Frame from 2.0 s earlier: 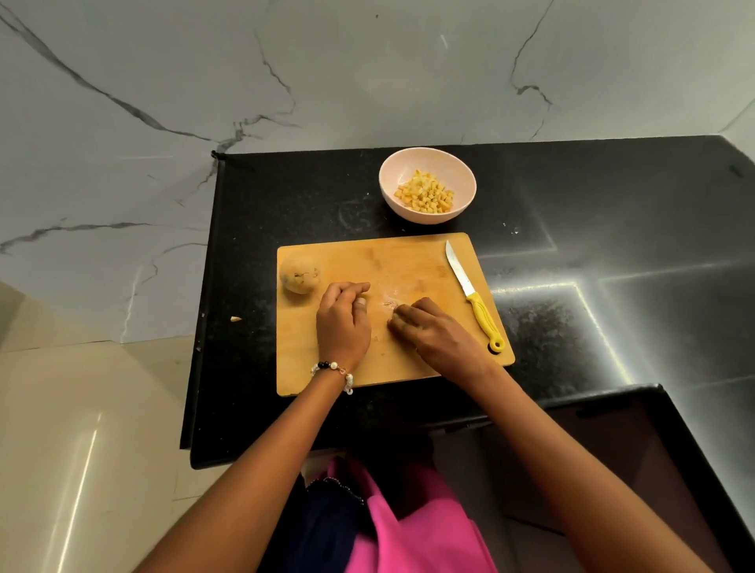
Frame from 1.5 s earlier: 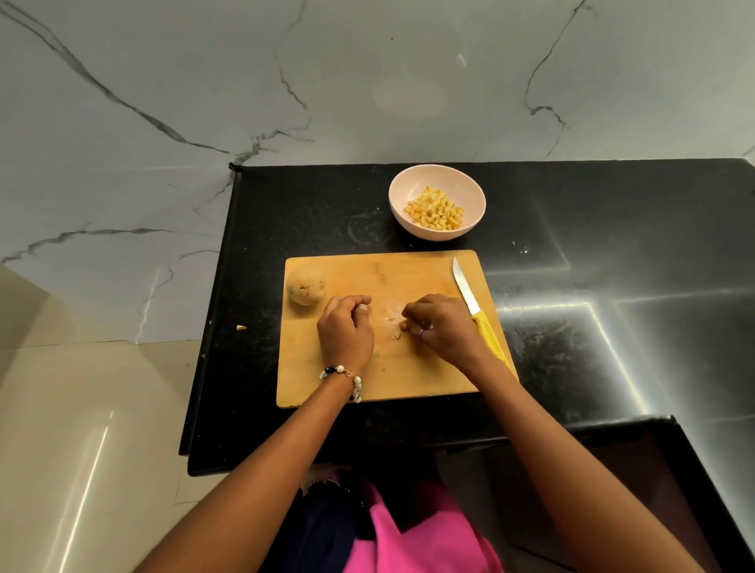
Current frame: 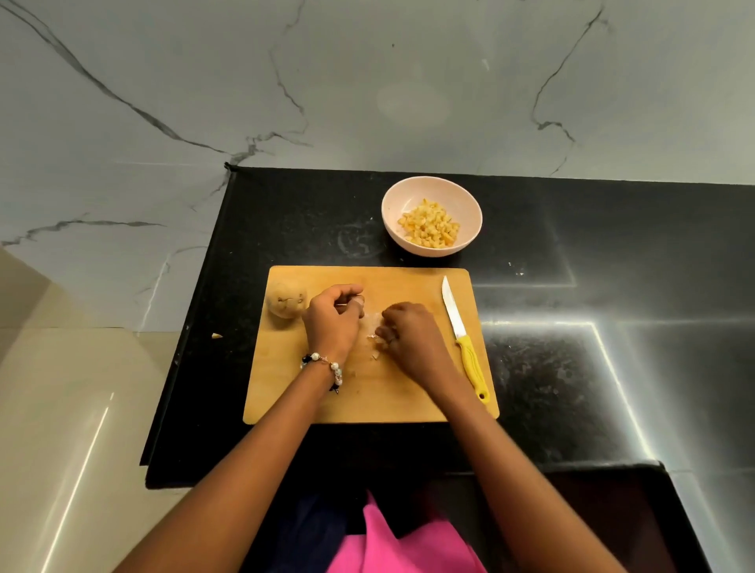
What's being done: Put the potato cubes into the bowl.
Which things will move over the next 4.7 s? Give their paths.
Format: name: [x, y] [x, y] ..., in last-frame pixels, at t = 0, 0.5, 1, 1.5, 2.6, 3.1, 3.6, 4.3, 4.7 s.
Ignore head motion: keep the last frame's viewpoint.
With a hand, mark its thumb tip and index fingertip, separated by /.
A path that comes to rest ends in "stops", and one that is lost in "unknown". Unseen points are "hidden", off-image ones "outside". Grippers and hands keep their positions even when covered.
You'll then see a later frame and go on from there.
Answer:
handful of potato cubes: [377, 334] [388, 329] [400, 323] [412, 317] [403, 290] [429, 213] hidden hidden hidden
left hand: [356, 297]/[360, 286] [350, 309]/[355, 297] [351, 309]/[358, 301] [379, 336]/[383, 325] [405, 273]/[399, 274] [381, 211]/[390, 208] [377, 229]/[385, 225] [369, 283]/[380, 278] [338, 296]/[348, 289]
right hand: [381, 326]/[384, 322] [387, 361]/[387, 361] [396, 365]/[391, 369] [413, 315]/[413, 305] [406, 270]/[396, 269] [431, 211]/[426, 208] [441, 203]/[432, 193] [449, 327]/[474, 326] [449, 344]/[469, 362]

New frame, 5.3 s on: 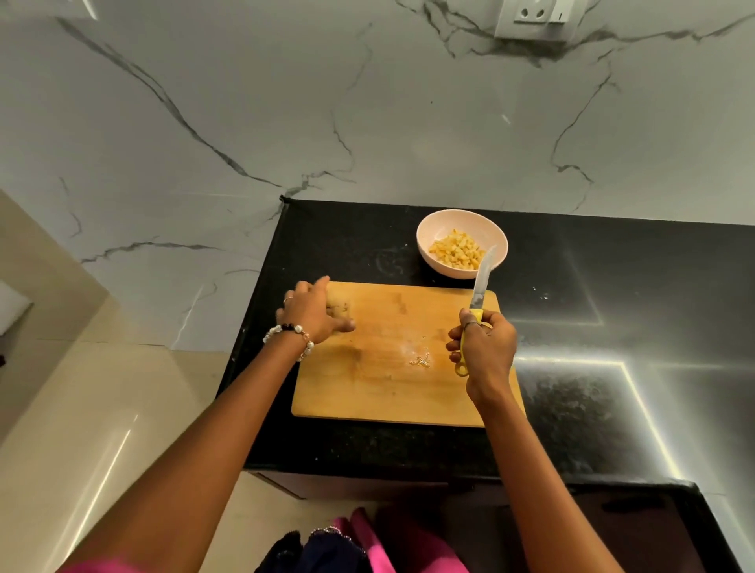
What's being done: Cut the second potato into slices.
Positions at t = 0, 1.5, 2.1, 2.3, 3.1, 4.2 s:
yellow-handled knife: [477, 308] [451, 354] [445, 367] [451, 367] [451, 367] [435, 339]
brown potato: [333, 313] [404, 333] [400, 336] [403, 334] stops
left hand: [353, 325]/[325, 277] [412, 351]/[404, 309] [415, 350]/[404, 309] [410, 354]/[406, 318] [409, 339]/[408, 304] [396, 332]/[406, 303]
right hand: [468, 308]/[463, 314] [447, 354]/[447, 356] [435, 365]/[438, 367] [443, 366]/[447, 366] [436, 369]/[437, 366] [437, 352]/[436, 351]

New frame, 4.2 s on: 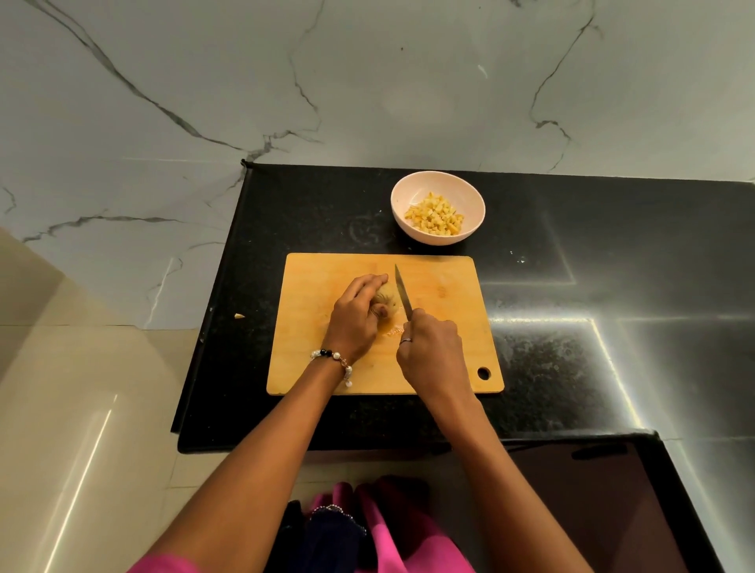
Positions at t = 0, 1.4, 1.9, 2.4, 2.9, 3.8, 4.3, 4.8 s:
yellow-handled knife: [410, 317] [397, 327] [426, 330] [408, 318] [406, 317] [398, 341] [403, 318] [390, 297]
round potato end slice: hidden [409, 301] [430, 299] [448, 295] stops
right hand: [415, 323]/[414, 322] [409, 344]/[404, 326] [430, 348]/[433, 323] [410, 321]/[408, 311] [409, 326]/[407, 324] [409, 390]/[410, 361] [403, 328]/[402, 320] [386, 304]/[382, 310]

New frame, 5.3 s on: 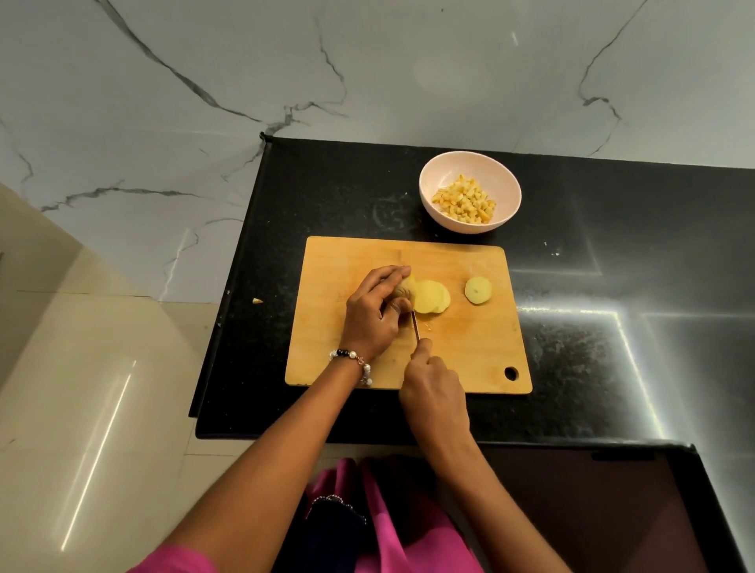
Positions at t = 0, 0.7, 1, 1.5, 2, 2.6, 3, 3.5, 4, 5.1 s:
yellow-handled knife: [418, 336] [426, 312] [424, 309] [415, 291] [415, 304] [415, 323] [424, 318] [416, 328] [416, 320] [412, 296]
left hand: [396, 299]/[405, 265] [400, 296]/[400, 265] [403, 296]/[400, 263] [398, 299]/[402, 266] [399, 301]/[404, 268] [401, 297]/[401, 266] [400, 293]/[397, 264] [396, 292]/[392, 260] [392, 288]/[388, 258] [401, 299]/[397, 268]
right hand: [428, 381]/[425, 360] [429, 325]/[428, 314] [425, 323]/[425, 315] [414, 301]/[410, 308] [416, 319]/[407, 311] [423, 341]/[428, 309] [425, 328]/[424, 328] [415, 343]/[422, 323] [426, 348]/[430, 312] [415, 306]/[406, 306]

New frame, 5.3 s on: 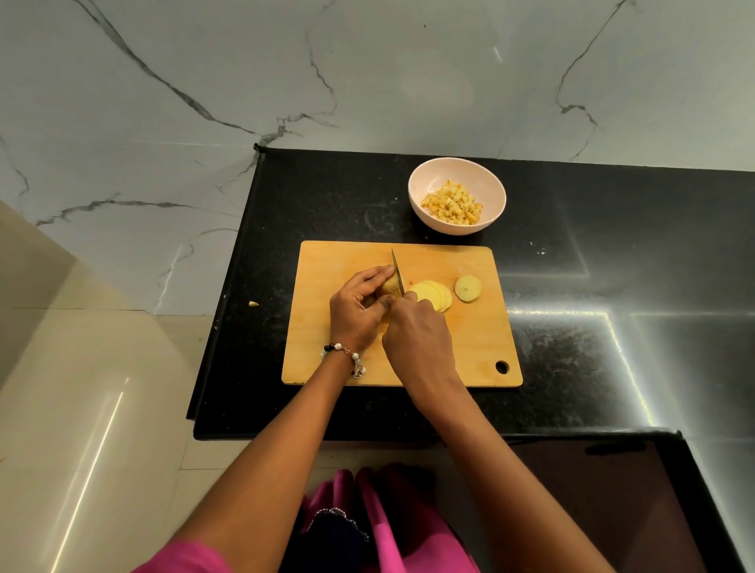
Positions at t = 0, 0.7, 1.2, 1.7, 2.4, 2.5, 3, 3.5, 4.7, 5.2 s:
yellow-handled knife: [402, 291] [398, 299] [404, 330] [424, 309] [406, 302] [406, 301] [403, 299] [401, 302] [424, 327] [437, 316]
left hand: [392, 297]/[388, 267] [390, 299]/[387, 269] [392, 297]/[387, 266] [389, 292]/[389, 262] [393, 298]/[386, 266] [392, 297]/[386, 267] [389, 298]/[386, 270] [388, 299]/[384, 270] [392, 291]/[386, 266] [373, 293]/[384, 268]
right hand: [403, 303]/[394, 303] [400, 309]/[394, 303] [414, 353]/[416, 317] [424, 312]/[416, 314] [414, 314]/[408, 306] [409, 308]/[403, 305] [402, 311]/[396, 309] [400, 317]/[393, 316] [424, 330]/[416, 350] [439, 317]/[426, 316]

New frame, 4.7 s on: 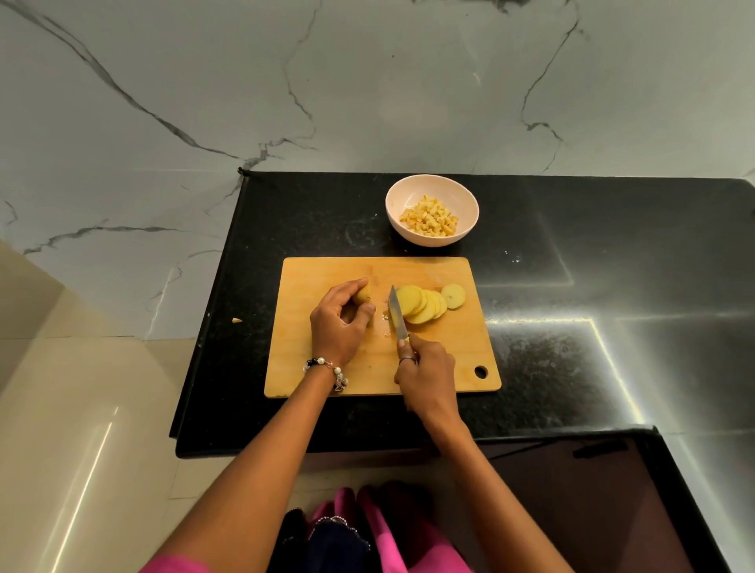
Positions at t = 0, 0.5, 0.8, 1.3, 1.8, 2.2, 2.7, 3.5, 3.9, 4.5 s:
yellow-handled knife: [402, 336] [413, 324] [396, 329] [399, 333] [382, 323] [382, 320] [383, 319] [378, 312] [380, 340] [384, 324]
left hand: [371, 302]/[364, 278] [353, 305]/[362, 280] [354, 303]/[363, 282] [372, 311]/[364, 284] [363, 316]/[360, 287] stops
right hand: [402, 338]/[395, 358] [415, 325]/[403, 324] [395, 332]/[386, 340] [398, 340]/[390, 348] [379, 330]/[377, 325] [381, 325]/[380, 327] [384, 325]/[383, 324] [382, 326]/[381, 325] [394, 383]/[395, 354] [379, 329]/[381, 318]

